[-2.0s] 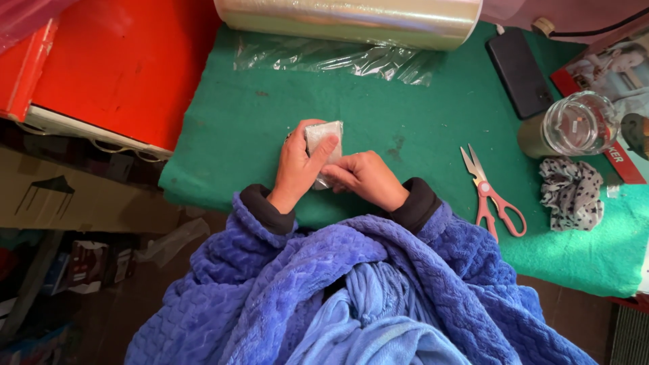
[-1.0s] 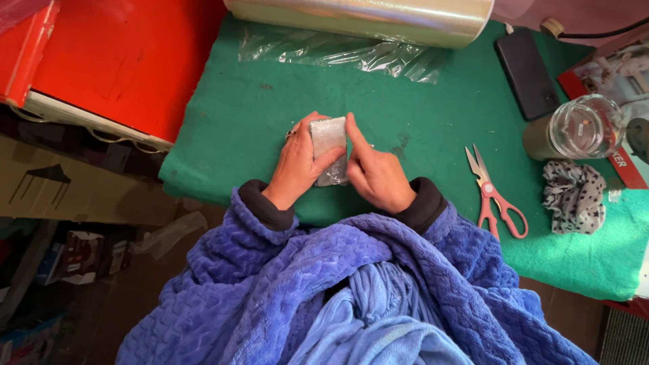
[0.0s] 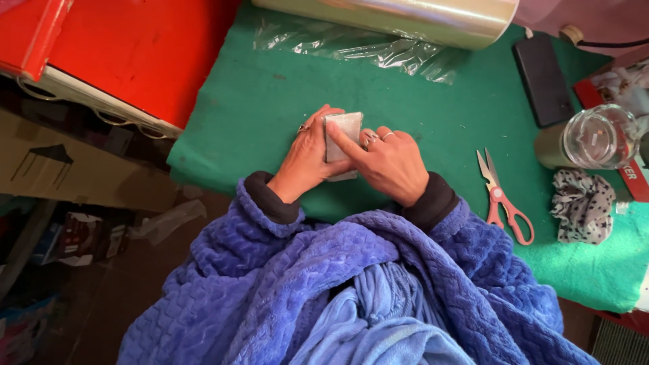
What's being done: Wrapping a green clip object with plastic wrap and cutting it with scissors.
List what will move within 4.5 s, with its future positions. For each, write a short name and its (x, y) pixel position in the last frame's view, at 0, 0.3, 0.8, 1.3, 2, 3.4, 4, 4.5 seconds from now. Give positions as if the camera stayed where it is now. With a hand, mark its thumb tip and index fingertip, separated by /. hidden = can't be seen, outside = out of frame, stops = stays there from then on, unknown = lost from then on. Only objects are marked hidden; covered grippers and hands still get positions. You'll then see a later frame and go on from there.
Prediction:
left hand: (354, 161)/(336, 111) (354, 167)/(333, 111) (345, 177)/(334, 106) (344, 146)/(337, 109) (343, 150)/(330, 109) (343, 159)/(333, 118) stops
right hand: (353, 157)/(332, 123) (362, 166)/(331, 143) (366, 188)/(337, 159) (376, 196)/(346, 170) (383, 186)/(351, 162) (369, 173)/(345, 144) (372, 151)/(354, 111) (334, 156)/(322, 117)

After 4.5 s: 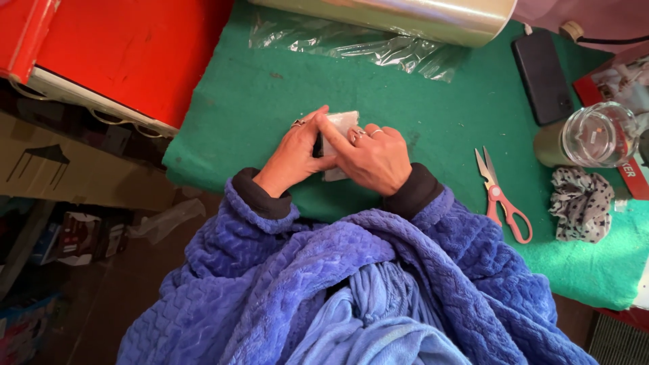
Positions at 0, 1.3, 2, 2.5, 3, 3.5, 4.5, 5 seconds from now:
plastic-wrapped green clip with white base: (340, 144) (342, 145) (346, 132) (342, 150) (345, 148) (346, 151) (341, 150) (346, 139)
left hand: (339, 160)/(329, 113) (325, 145)/(327, 105) (329, 109)/(326, 90) (328, 135)/(327, 119) (337, 139)/(330, 124) (341, 147)/(335, 130) (336, 138)/(333, 132) (335, 118)/(331, 116)
right hand: (334, 155)/(322, 116) (369, 200)/(348, 168) (341, 183)/(366, 129) (373, 155)/(364, 139) (359, 161)/(364, 137) (364, 148)/(362, 145) (371, 155)/(355, 142) (370, 132)/(362, 129)

